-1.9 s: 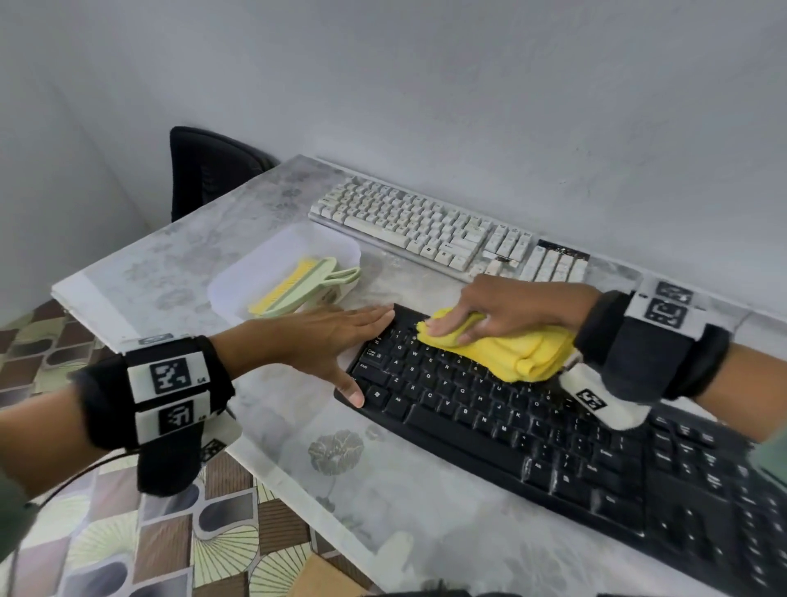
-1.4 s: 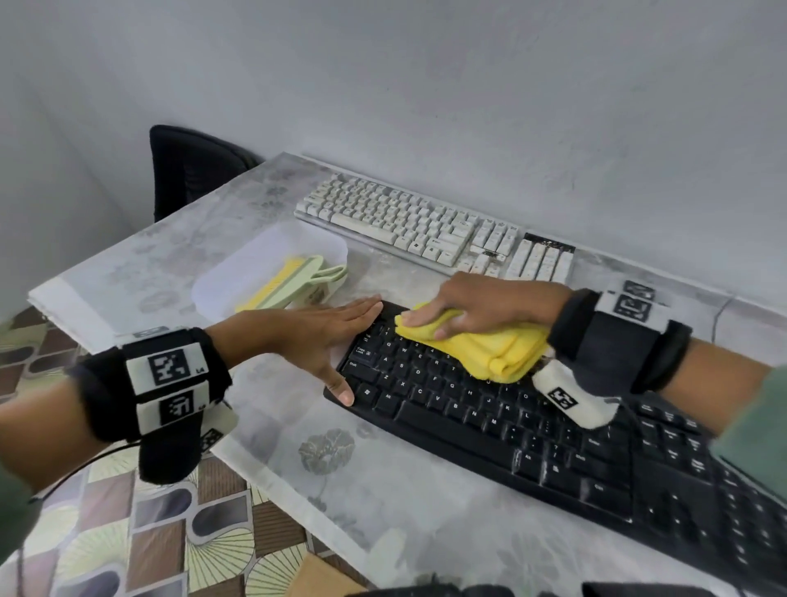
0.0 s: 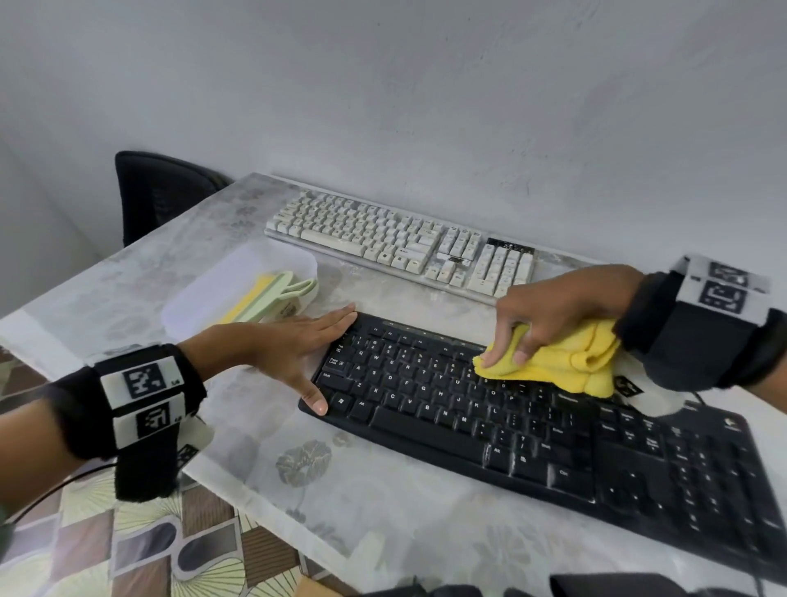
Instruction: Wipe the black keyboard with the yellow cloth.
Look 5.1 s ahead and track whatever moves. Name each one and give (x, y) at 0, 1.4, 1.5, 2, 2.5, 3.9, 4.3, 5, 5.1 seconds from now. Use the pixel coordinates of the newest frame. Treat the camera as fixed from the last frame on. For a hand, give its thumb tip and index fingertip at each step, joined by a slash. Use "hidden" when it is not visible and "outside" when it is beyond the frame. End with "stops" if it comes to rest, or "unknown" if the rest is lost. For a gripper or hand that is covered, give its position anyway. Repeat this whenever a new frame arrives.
yellow cloth: (559, 358) (622, 402) (623, 432) (659, 439) (611, 446) (523, 472) (483, 393) (462, 411) (472, 468)
left hand: (334, 411)/(359, 310) (340, 419)/(362, 312) (339, 421)/(364, 314) (343, 424)/(365, 312) (339, 427)/(363, 313) (330, 424)/(366, 314) stops
right hand: (511, 365)/(476, 361) (562, 362)/(542, 339) (564, 385)/(547, 359) (597, 382)/(577, 355) (551, 386)/(536, 354) (464, 418)/(450, 389) (439, 353)/(437, 320) (418, 373)/(411, 347) (414, 416)/(398, 392)

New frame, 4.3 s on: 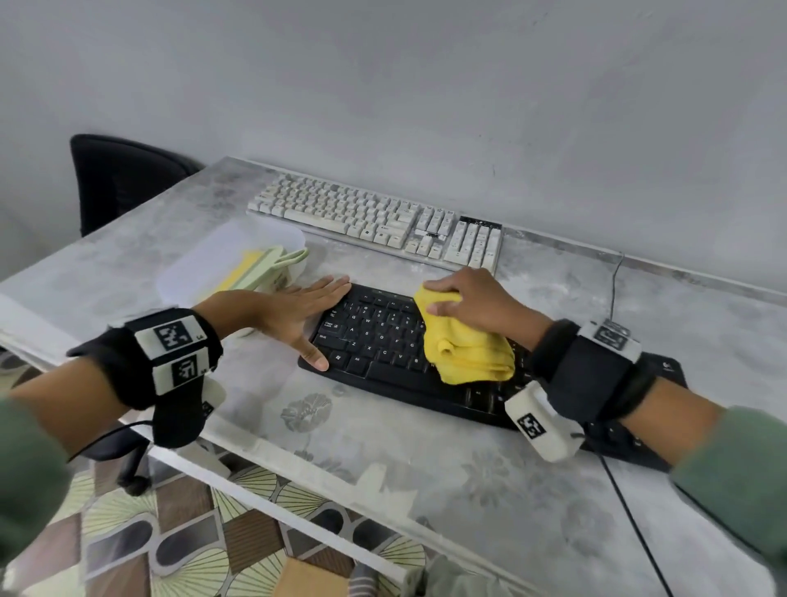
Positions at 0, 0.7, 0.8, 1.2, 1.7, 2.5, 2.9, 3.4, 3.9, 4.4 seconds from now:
yellow cloth: (464, 345) (446, 360) (457, 404) (429, 352) (418, 348) (400, 335) (393, 324) (392, 339) (386, 346) (392, 378)
left hand: (332, 368)/(352, 282) (330, 367)/(348, 281) (333, 365)/(348, 281) (327, 367)/(339, 278) (324, 368)/(341, 281) (324, 371)/(343, 282) (328, 374)/(338, 287) (327, 375)/(334, 294) (319, 389)/(340, 295) (294, 394)/(333, 292)
right hand: (425, 311)/(421, 284) (406, 329)/(398, 308) (405, 365)/(389, 346) (390, 323)/(384, 302) (375, 329)/(370, 304) (354, 306)/(349, 289) (352, 292)/(344, 276) (348, 310)/(341, 288) (347, 310)/(338, 290) (336, 343)/(317, 328)

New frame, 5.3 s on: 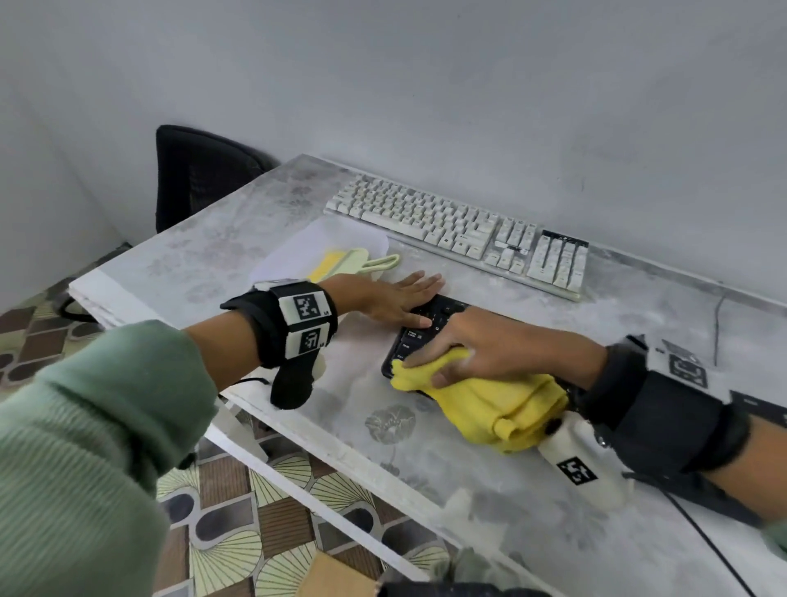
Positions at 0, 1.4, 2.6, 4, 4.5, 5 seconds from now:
yellow cloth: (492, 405) (589, 431) (547, 439) (602, 457) (627, 480) (643, 468)
left hand: (426, 325)/(436, 283) (398, 364)/(420, 279) (398, 367)/(422, 279) (423, 385)/(459, 290) (448, 402)/(486, 301) (469, 402)/(484, 299)
right hand: (428, 381)/(399, 359) (523, 412)/(488, 390) (482, 401)/(455, 385) (534, 404)/(504, 379) (565, 450)/(527, 405) (581, 420)/(554, 386)

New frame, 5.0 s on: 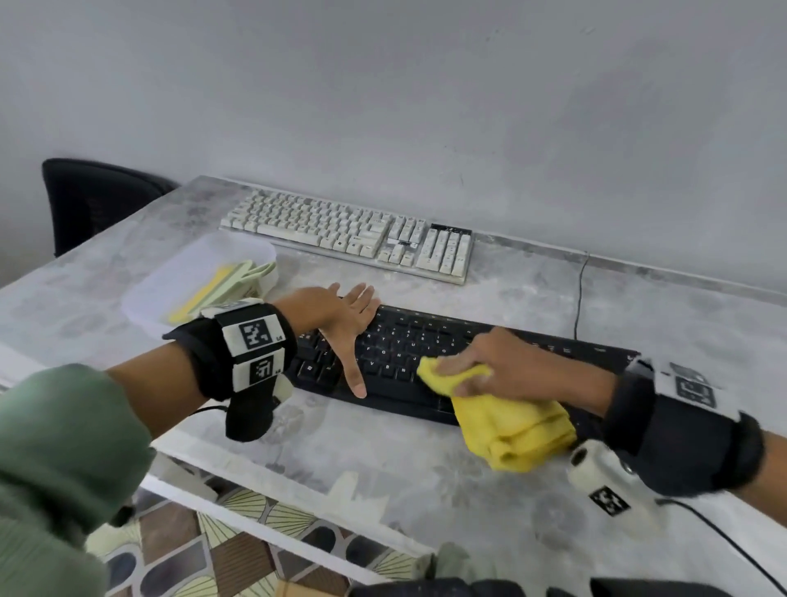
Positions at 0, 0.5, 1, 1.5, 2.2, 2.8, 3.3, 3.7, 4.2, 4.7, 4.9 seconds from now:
yellow cloth: (507, 422) (515, 372) (533, 374) (532, 453) (580, 451) (576, 367) (582, 360) (702, 363) (692, 397) (686, 446) (640, 414)
left hand: (359, 392)/(374, 293) (359, 395)/(387, 296) (359, 396)/(387, 296) (360, 397)/(387, 296) (372, 404)/(392, 300) stops
right hand: (452, 389)/(432, 363) (473, 335)/(463, 313) (489, 339)/(479, 307) (485, 423)/(445, 422) (528, 422)/(487, 412) (533, 355)/(499, 341) (540, 350)/(510, 331) (657, 363)/(609, 344) (637, 380)/(599, 363) (628, 429)/(585, 416) (584, 387)/(548, 364)

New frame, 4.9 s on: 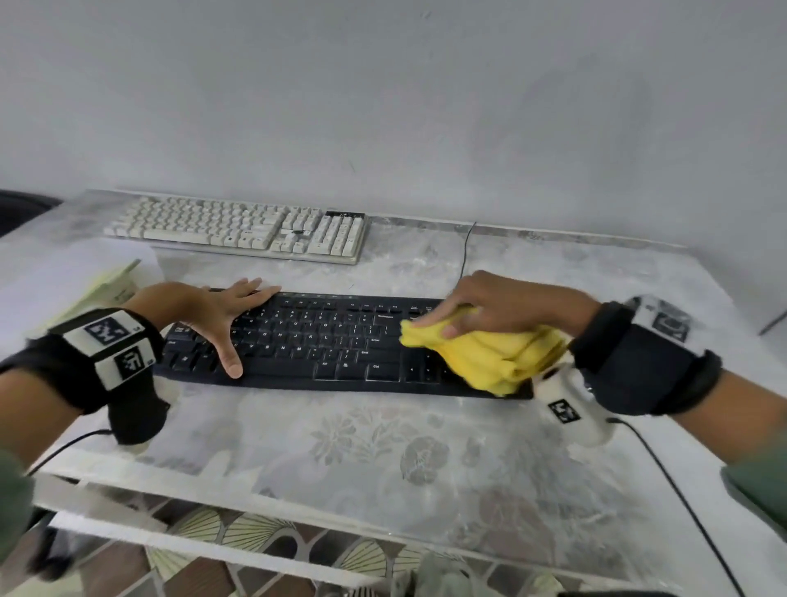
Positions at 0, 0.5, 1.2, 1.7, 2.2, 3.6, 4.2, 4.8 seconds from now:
yellow cloth: (489, 352) (502, 403) (458, 399) (524, 334) (559, 448) (618, 379) (593, 347) (590, 423)
right hand: (441, 336)/(411, 321) (452, 371)/(415, 385) (419, 369)/(382, 379) (480, 297)/(459, 274) (497, 405)/(473, 393) (563, 360)/(561, 354) (550, 310)/(530, 284) (535, 383)/(514, 359)

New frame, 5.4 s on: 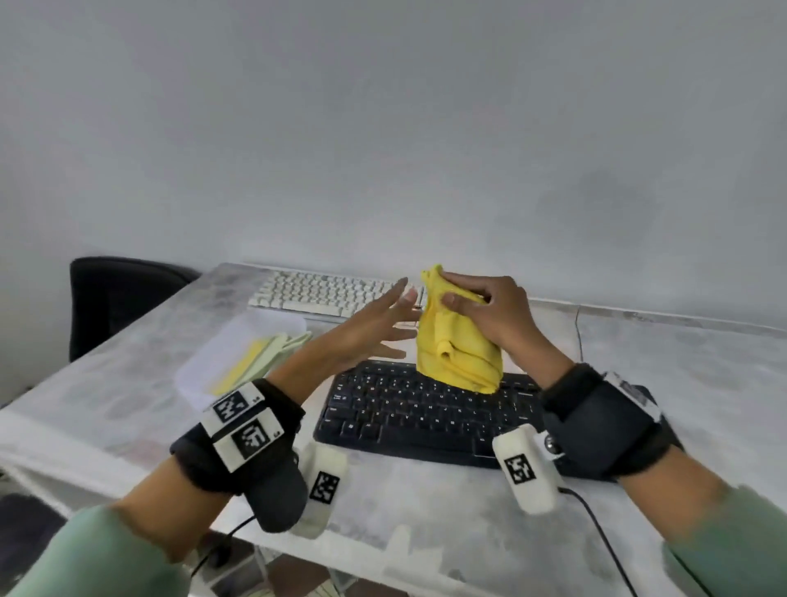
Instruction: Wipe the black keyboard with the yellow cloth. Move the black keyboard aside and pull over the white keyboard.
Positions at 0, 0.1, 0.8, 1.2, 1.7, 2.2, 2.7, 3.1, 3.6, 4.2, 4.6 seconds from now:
yellow cloth: (456, 338) (410, 334) (298, 325) (264, 328) (220, 334) (243, 354) (237, 363) stops
small green brush and dustpan set: (258, 362) (258, 362) (258, 362) (258, 362) (267, 366) (322, 303) (264, 329) (264, 352) (250, 358) stops
black keyboard: (492, 418) (492, 418) (492, 418) (492, 418) (492, 418) (492, 418) (492, 418) (492, 418) (492, 418) (489, 417) (508, 408)
left hand: (416, 293)/(406, 277) (407, 281)/(389, 270) (301, 313)/(305, 261) (259, 318)/(285, 295) (225, 333)/(242, 299) (244, 361)/(266, 328) (221, 303)/(234, 282) (269, 351)/(274, 339) (370, 331)/(377, 309) (381, 363)/(361, 363) (394, 341)/(379, 346)
right hand: (440, 294)/(440, 268) (407, 284)/(404, 268) (343, 299)/(340, 267) (314, 295)/(303, 267) (279, 333)/(283, 326) (360, 266)/(361, 241) (308, 303)/(316, 282) (284, 335)/(299, 317) (462, 341)/(466, 315) (622, 401)/(625, 393) (651, 381)/(640, 377)

